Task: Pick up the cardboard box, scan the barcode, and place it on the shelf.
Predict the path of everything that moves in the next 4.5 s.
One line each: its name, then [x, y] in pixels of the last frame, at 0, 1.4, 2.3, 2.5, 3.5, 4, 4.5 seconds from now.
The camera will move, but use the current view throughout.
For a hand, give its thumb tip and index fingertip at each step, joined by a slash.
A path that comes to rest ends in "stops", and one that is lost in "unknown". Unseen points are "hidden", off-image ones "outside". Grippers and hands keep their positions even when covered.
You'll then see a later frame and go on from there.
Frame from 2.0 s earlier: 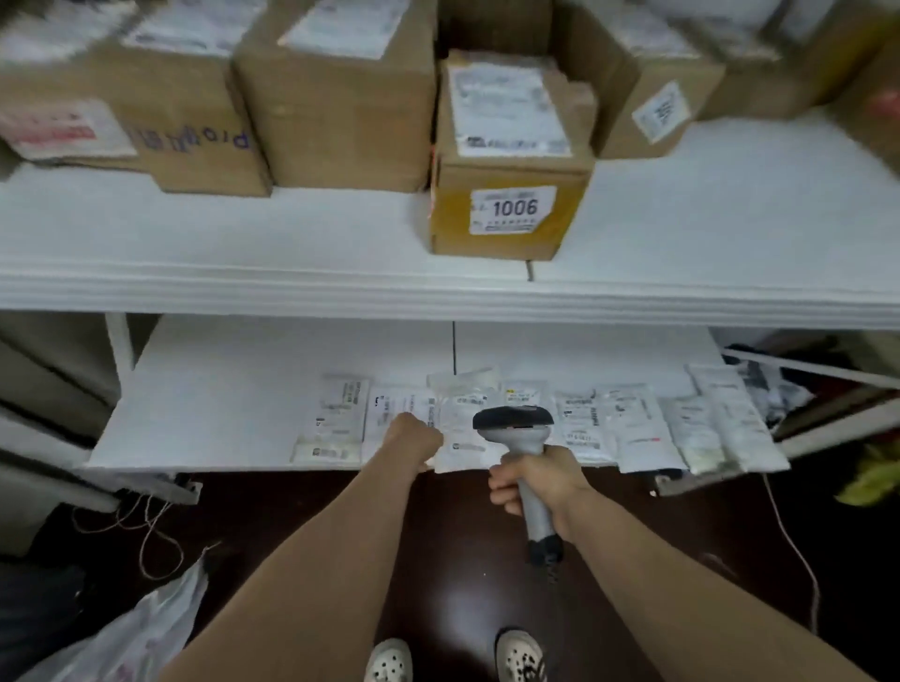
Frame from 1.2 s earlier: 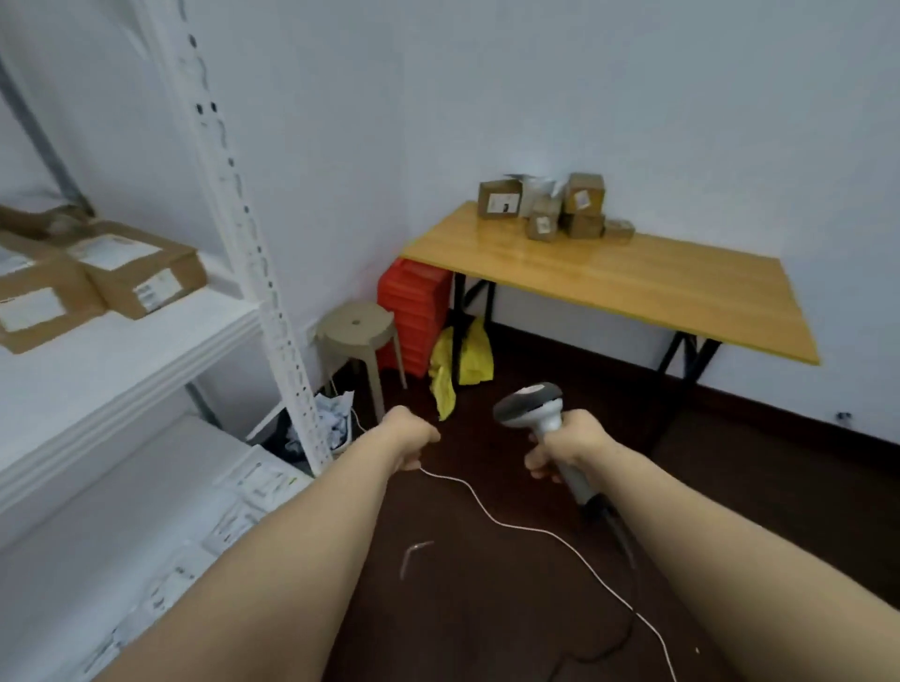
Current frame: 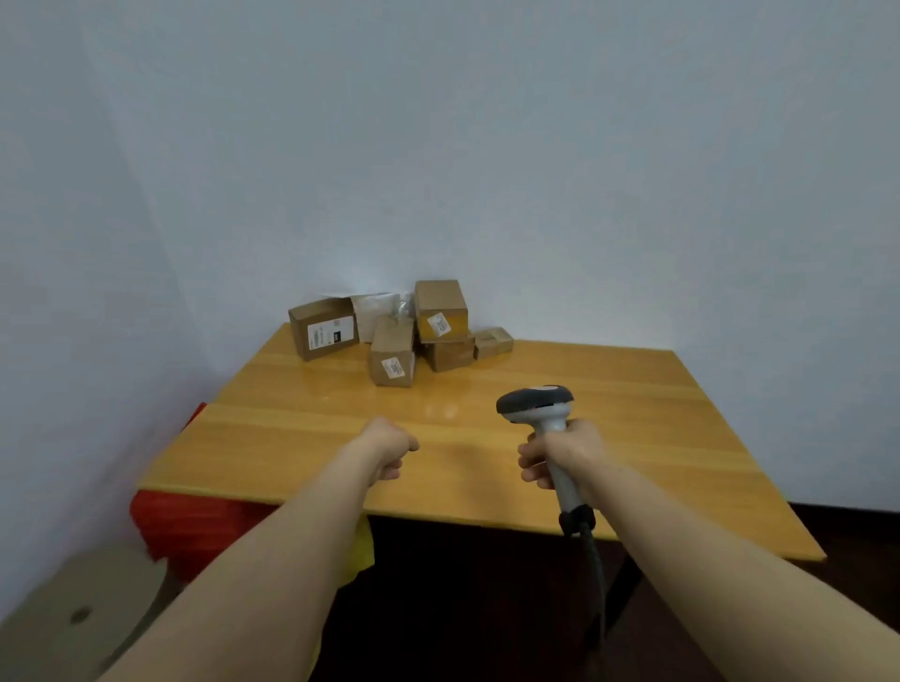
gray handheld barcode scanner: [546, 419] [490, 295] [561, 369] [576, 376] [578, 397] [575, 400] [560, 368]
cardboard box with yellow tape: [442, 311] [449, 293] [513, 397] [519, 425] [535, 437] [514, 431] [513, 389]
left hand: [412, 448]/[407, 445] [441, 308]/[425, 306] [487, 428]/[478, 378] [460, 439]/[461, 401] [513, 454]/[515, 395] [492, 393]/[475, 429] [506, 391]/[457, 392]
right hand: [524, 456]/[529, 454] [471, 309]/[474, 304] [540, 372]/[543, 383] [555, 382]/[558, 388] [558, 406]/[563, 411] [553, 409]/[558, 414] [540, 379]/[540, 381]

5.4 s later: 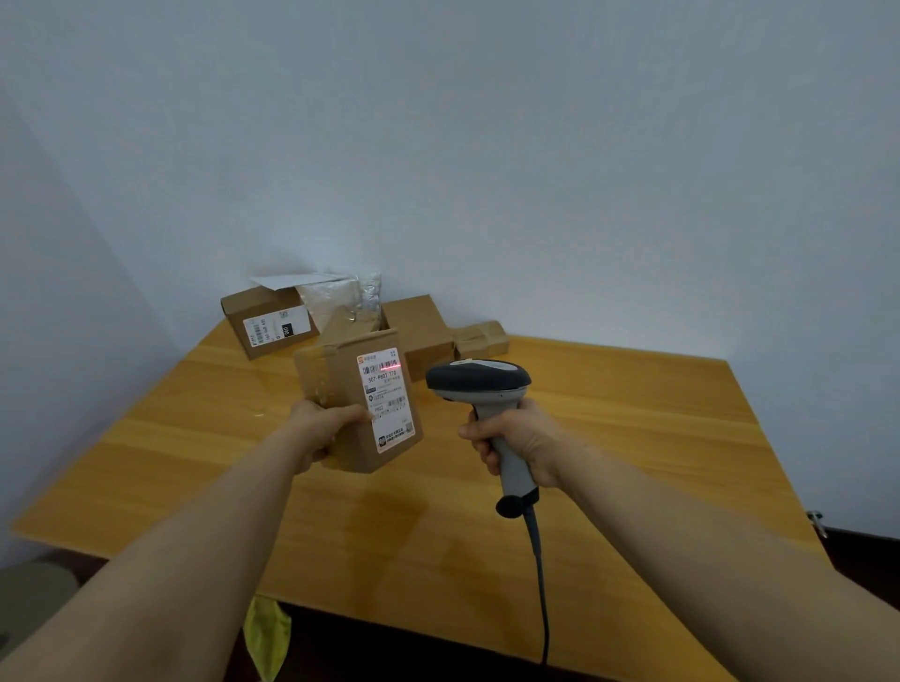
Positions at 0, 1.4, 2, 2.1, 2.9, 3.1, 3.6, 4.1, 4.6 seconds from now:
gray handheld barcode scanner: [491, 399] [388, 591] hidden hidden hidden hidden hidden hidden hidden
cardboard box with yellow tape: [363, 401] [262, 641] hidden hidden hidden hidden hidden hidden hidden
left hand: [372, 415]/[344, 402] outside/[241, 626] unknown
right hand: [456, 438]/[474, 433] [339, 662]/[349, 620] unknown

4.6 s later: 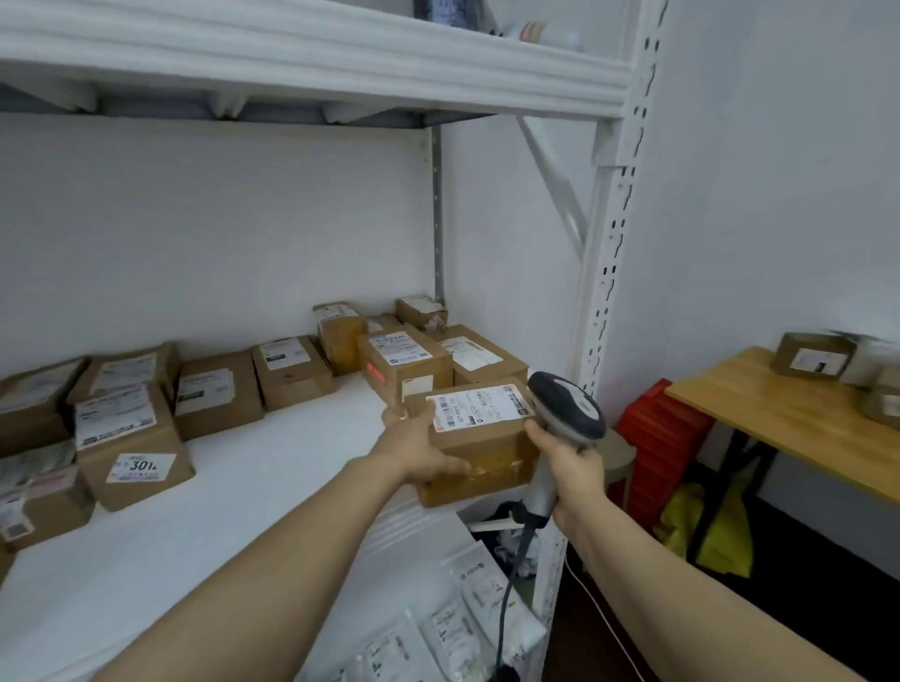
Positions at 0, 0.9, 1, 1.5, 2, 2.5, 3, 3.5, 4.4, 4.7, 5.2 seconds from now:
gray handheld barcode scanner: [564, 427] [628, 472] [668, 503] outside outside outside outside outside outside outside outside
cardboard box with yellow tape: [474, 442] [489, 404] stops
crumpled narrow cardboard box: [885, 397] [885, 397] [885, 397] [885, 397] [885, 397] [885, 397] [895, 397] outside outside outside outside
left hand: [477, 463]/[433, 399] [521, 464]/[497, 427] [559, 489]/[543, 446] [822, 533]/[819, 479] outside outside outside/[873, 365] outside outside outside outside
right hand: [524, 420]/[544, 432] [590, 477]/[599, 489] [630, 513]/[642, 531] outside outside outside outside outside outside outside outside

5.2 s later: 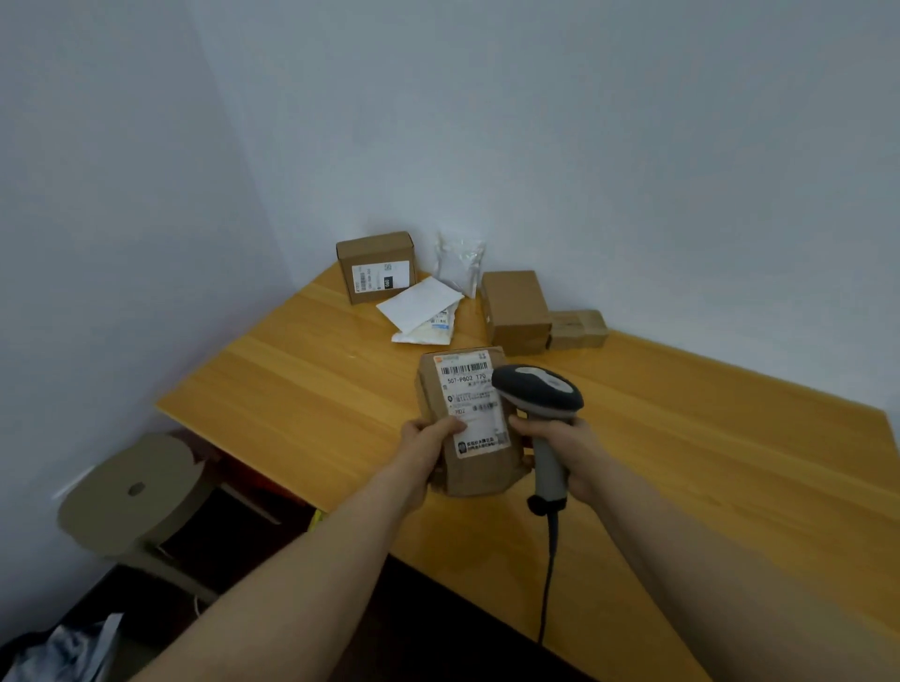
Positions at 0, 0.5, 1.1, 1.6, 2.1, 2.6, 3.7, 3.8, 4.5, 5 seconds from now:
gray handheld barcode scanner: [543, 409] [537, 364] [537, 352] [530, 350] [481, 390] [230, 651] hidden hidden hidden hidden
crumpled narrow cardboard box: [471, 419] [423, 368] [418, 363] [414, 366] [384, 424] [199, 615] hidden hidden hidden hidden
left hand: [465, 427]/[442, 427] [437, 391]/[393, 357] [434, 386]/[390, 351] [428, 389]/[384, 354] [381, 455]/[349, 436] outside unknown
right hand: [503, 423]/[516, 417] [495, 390]/[513, 400] [494, 384]/[514, 388] [488, 381]/[507, 385] [445, 428]/[451, 405] outside unknown

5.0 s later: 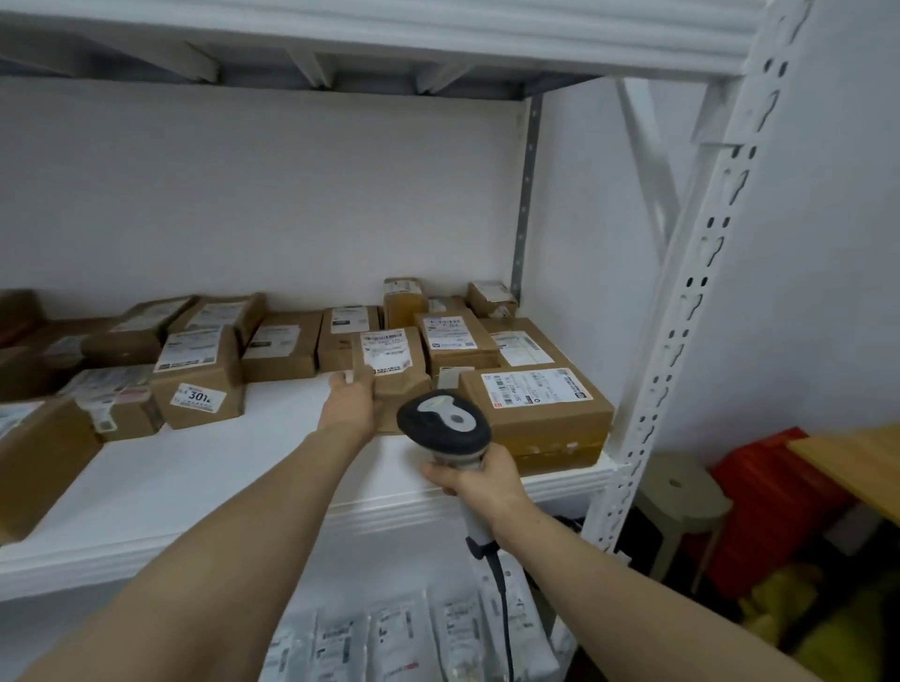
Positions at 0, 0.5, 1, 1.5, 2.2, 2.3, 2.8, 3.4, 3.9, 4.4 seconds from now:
gray handheld barcode scanner: [453, 447] [623, 511] outside outside outside outside outside outside outside outside
crumpled narrow cardboard box: [391, 374] [396, 351] [396, 351] hidden hidden hidden hidden hidden hidden hidden
left hand: [376, 382]/[352, 367] [528, 441]/[531, 415] outside outside outside outside outside outside outside outside
right hand: [421, 467]/[435, 443] [589, 537]/[598, 534] outside outside outside outside outside outside outside outside

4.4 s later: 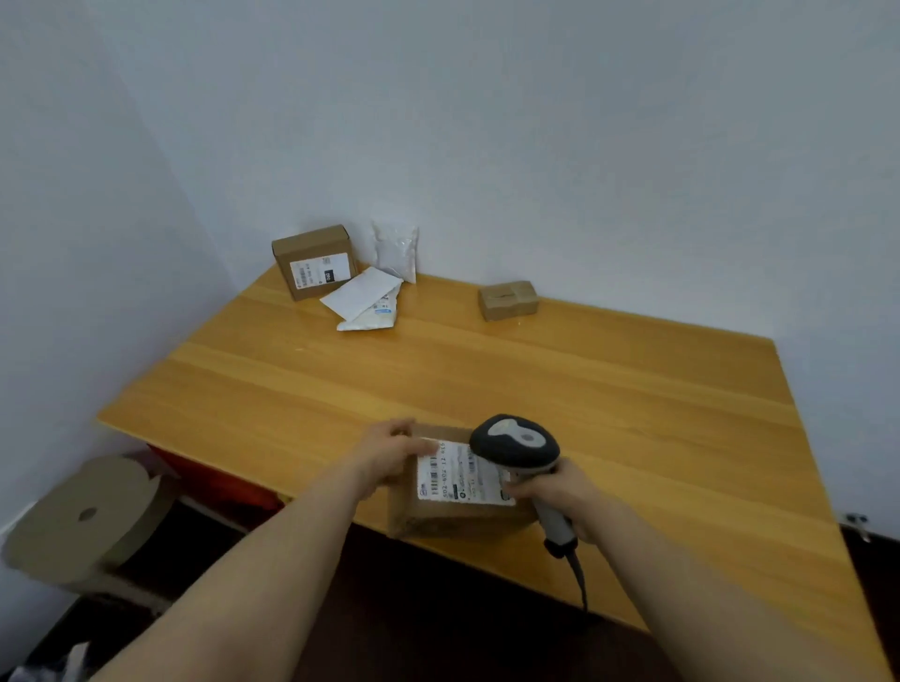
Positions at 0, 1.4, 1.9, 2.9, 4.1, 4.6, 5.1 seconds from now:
gray handheld barcode scanner: [523, 461] [500, 404] [468, 381] [422, 363] [263, 656] hidden hidden
brown rectangular cardboard box with clear tape: [458, 482] [412, 405] [352, 364] [333, 366] [190, 544] hidden hidden
left hand: [437, 446]/[419, 427] [417, 441]/[386, 420] [367, 396]/[336, 380] [338, 398]/[307, 379] outside/[83, 681] unknown
right hand: [499, 491]/[509, 469] [470, 430]/[482, 420] [440, 427]/[453, 422] [388, 402]/[405, 405] outside/[216, 659] unknown

